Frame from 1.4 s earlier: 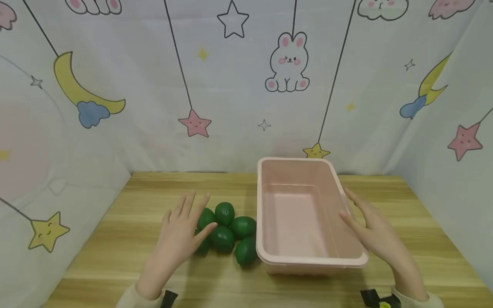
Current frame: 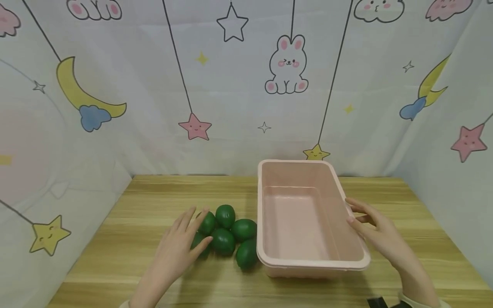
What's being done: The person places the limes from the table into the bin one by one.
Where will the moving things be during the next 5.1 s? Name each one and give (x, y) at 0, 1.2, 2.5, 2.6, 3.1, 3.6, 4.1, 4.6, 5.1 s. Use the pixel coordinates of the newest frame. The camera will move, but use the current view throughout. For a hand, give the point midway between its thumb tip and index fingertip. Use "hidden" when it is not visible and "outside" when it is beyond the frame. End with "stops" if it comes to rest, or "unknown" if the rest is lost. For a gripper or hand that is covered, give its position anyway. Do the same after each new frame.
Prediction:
left hand: (207, 222) (203, 237) (200, 240) (200, 240) (199, 241) (198, 245) (199, 245) (200, 246) (202, 242)

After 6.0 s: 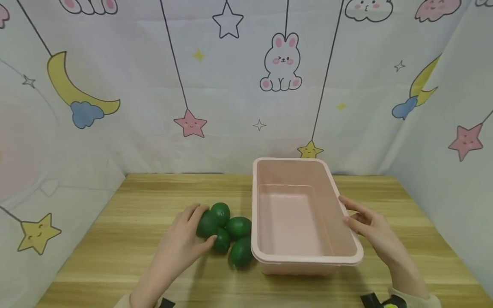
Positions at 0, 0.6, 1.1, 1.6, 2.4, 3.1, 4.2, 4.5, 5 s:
green lime: (207, 224) (219, 212) (229, 204) (246, 199) (271, 198) (284, 195) (297, 192) (304, 197) (308, 195)
left hand: (209, 222) (220, 209) (230, 200) (246, 196) (268, 194) (281, 193) (292, 193) (298, 198) (302, 196)

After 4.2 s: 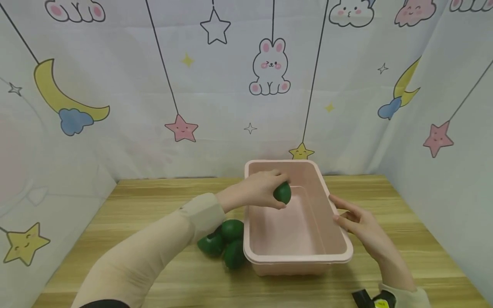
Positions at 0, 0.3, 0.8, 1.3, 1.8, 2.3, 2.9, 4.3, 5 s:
green lime: (281, 192) (287, 196) (292, 194) (300, 195) (303, 199) (297, 223) stops
left hand: (283, 194) (289, 198) (293, 197) (300, 197) (302, 203) (305, 200) (298, 206) (292, 217) (248, 201)

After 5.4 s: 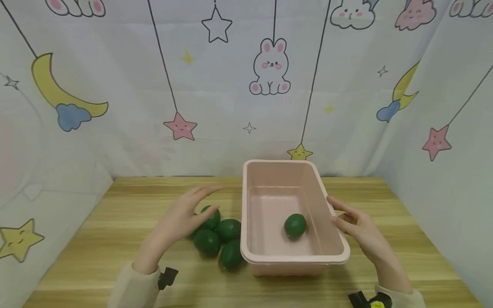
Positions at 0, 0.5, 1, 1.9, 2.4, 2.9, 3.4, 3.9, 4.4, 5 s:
left hand: (218, 197) (205, 200) (199, 202) (192, 206) (191, 209) (192, 213) stops

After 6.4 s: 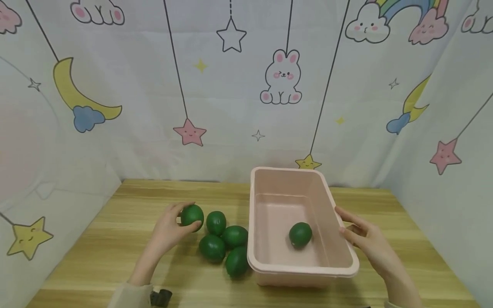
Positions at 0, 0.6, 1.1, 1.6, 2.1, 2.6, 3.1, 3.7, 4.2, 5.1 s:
green lime: (192, 216) (194, 212) (203, 207) (215, 204) (226, 201) (237, 196) (249, 193) (258, 186) (270, 183) (292, 178)
left hand: (194, 210) (196, 206) (206, 202) (218, 198) (230, 196) (241, 192) (254, 190) (263, 185) (274, 182) (295, 177)

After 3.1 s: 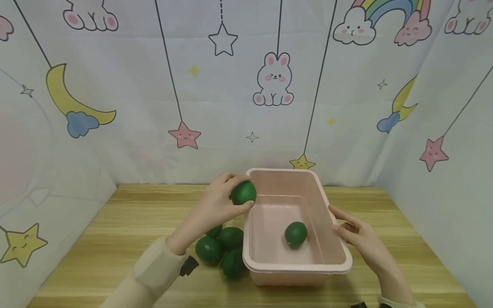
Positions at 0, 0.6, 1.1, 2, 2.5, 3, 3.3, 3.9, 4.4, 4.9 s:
green lime: (243, 193) (253, 186) (264, 183) (286, 178) (297, 184) (303, 189) (304, 192) (306, 195) (308, 195) (296, 209)
left hand: (248, 191) (257, 185) (268, 182) (288, 177) (298, 184) (305, 191) stops

